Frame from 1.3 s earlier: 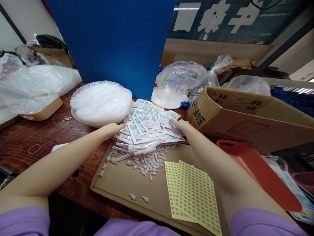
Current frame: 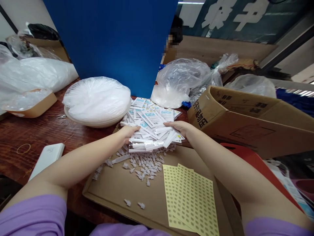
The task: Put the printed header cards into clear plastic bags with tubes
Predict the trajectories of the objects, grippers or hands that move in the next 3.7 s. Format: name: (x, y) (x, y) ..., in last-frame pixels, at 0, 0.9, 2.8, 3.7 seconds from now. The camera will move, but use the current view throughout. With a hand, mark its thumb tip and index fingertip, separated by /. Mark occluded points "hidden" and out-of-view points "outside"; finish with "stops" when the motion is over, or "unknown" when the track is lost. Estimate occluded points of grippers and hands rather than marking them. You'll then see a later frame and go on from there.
bunch of bagged header cards: (151, 131) (155, 150) (176, 174) (179, 171)
left hand: (142, 128)/(142, 127) (143, 143)/(142, 137) (170, 153)/(165, 147) (176, 152)/(178, 143)
right hand: (163, 125)/(162, 126) (171, 159)/(165, 154) unknown

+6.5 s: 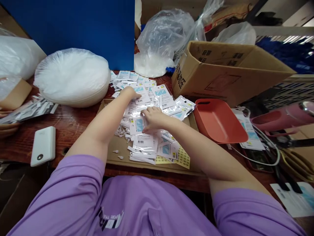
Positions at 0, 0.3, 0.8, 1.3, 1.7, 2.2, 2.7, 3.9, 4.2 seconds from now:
bunch of bagged header cards: (150, 121) (151, 120) (150, 119) (153, 128) (152, 127) (155, 126) (157, 128) (139, 119) (93, 113)
left hand: (143, 98)/(131, 93) (145, 99)/(133, 95) (139, 105)/(139, 103) (157, 130)/(159, 127) (134, 109)/(127, 107) (141, 114)/(138, 112) (145, 120)/(147, 118) (133, 116)/(136, 111) (87, 111)/(89, 100)
right hand: (143, 132)/(141, 114) (154, 114)/(161, 107) (164, 102)/(173, 98) (165, 109)/(167, 108) (168, 117)/(167, 111) (167, 126)/(166, 117) (171, 125)/(168, 122) (144, 113)/(140, 104) (104, 83)/(112, 78)

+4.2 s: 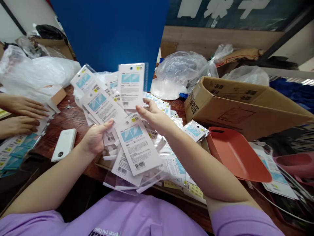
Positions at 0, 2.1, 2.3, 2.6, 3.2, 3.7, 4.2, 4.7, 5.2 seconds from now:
bunch of bagged header cards: (123, 125) hidden (45, 107) (52, 99) (66, 121) stops
loose pile of bagged header cards: (174, 154) (174, 154) (174, 154) (174, 154) (174, 154) (173, 150) (178, 148) (167, 143) (162, 137)

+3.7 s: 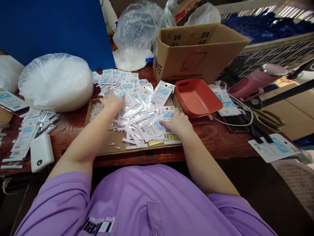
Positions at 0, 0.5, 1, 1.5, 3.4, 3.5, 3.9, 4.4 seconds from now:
loose pile of bagged header cards: (145, 115) (148, 112) (140, 112) (136, 108) (115, 87) (113, 86) (117, 85) (117, 85)
single header card in clear bag: hidden hidden hidden hidden (154, 110) (154, 110) (155, 109) (155, 90)
left hand: (127, 96)/(109, 89) (125, 99)/(108, 90) (145, 147)/(150, 129) (145, 139)/(145, 118) (88, 135)/(91, 129) (90, 134)/(93, 129) (99, 129)/(96, 130) (97, 135)/(94, 128)
right hand: (161, 121)/(177, 108) (166, 107)/(171, 103) (155, 98)/(157, 98) (141, 97)/(145, 96) (127, 84)/(128, 83) (132, 88)/(132, 87) (150, 127)/(152, 113) (162, 87)/(160, 86)

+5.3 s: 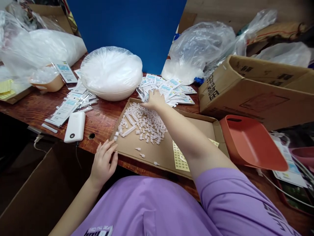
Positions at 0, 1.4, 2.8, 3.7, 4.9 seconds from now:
loose pile of bagged header cards: (164, 90) (169, 85) (169, 94) stops
header card in clear self-seal bag: hidden hidden (191, 158) (179, 155) (188, 156)
white adhesive backing strip: hidden hidden (184, 199) (173, 193) (185, 202)
left hand: (115, 154)/(118, 145) (163, 81)/(168, 85) (187, 177)/(185, 166) (178, 165)/(176, 154) (184, 182)/(185, 165)
right hand: (142, 105)/(151, 92) (168, 85)/(165, 86) (200, 172)/(196, 155) (177, 183)/(190, 156) (186, 186)/(206, 181)

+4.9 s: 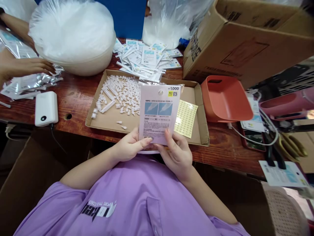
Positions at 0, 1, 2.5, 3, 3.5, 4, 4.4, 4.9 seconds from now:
header card in clear self-seal bag: (158, 115) (153, 127) (154, 121) (157, 132) (155, 132) (159, 136) stops
white adhesive backing strip: (149, 152) (149, 158) (156, 154) (238, 106) (220, 113) stops
left hand: (153, 138)/(158, 126) (144, 139)/(149, 134) (151, 136)/(153, 132) (149, 146)/(151, 143) (148, 146)/(150, 145) (149, 148)/(149, 149) (150, 147)/(150, 147) (149, 149)/(149, 149)
right hand: (159, 143)/(169, 131) (157, 148)/(161, 135) (161, 165)/(160, 168) (249, 106)/(241, 120) unknown

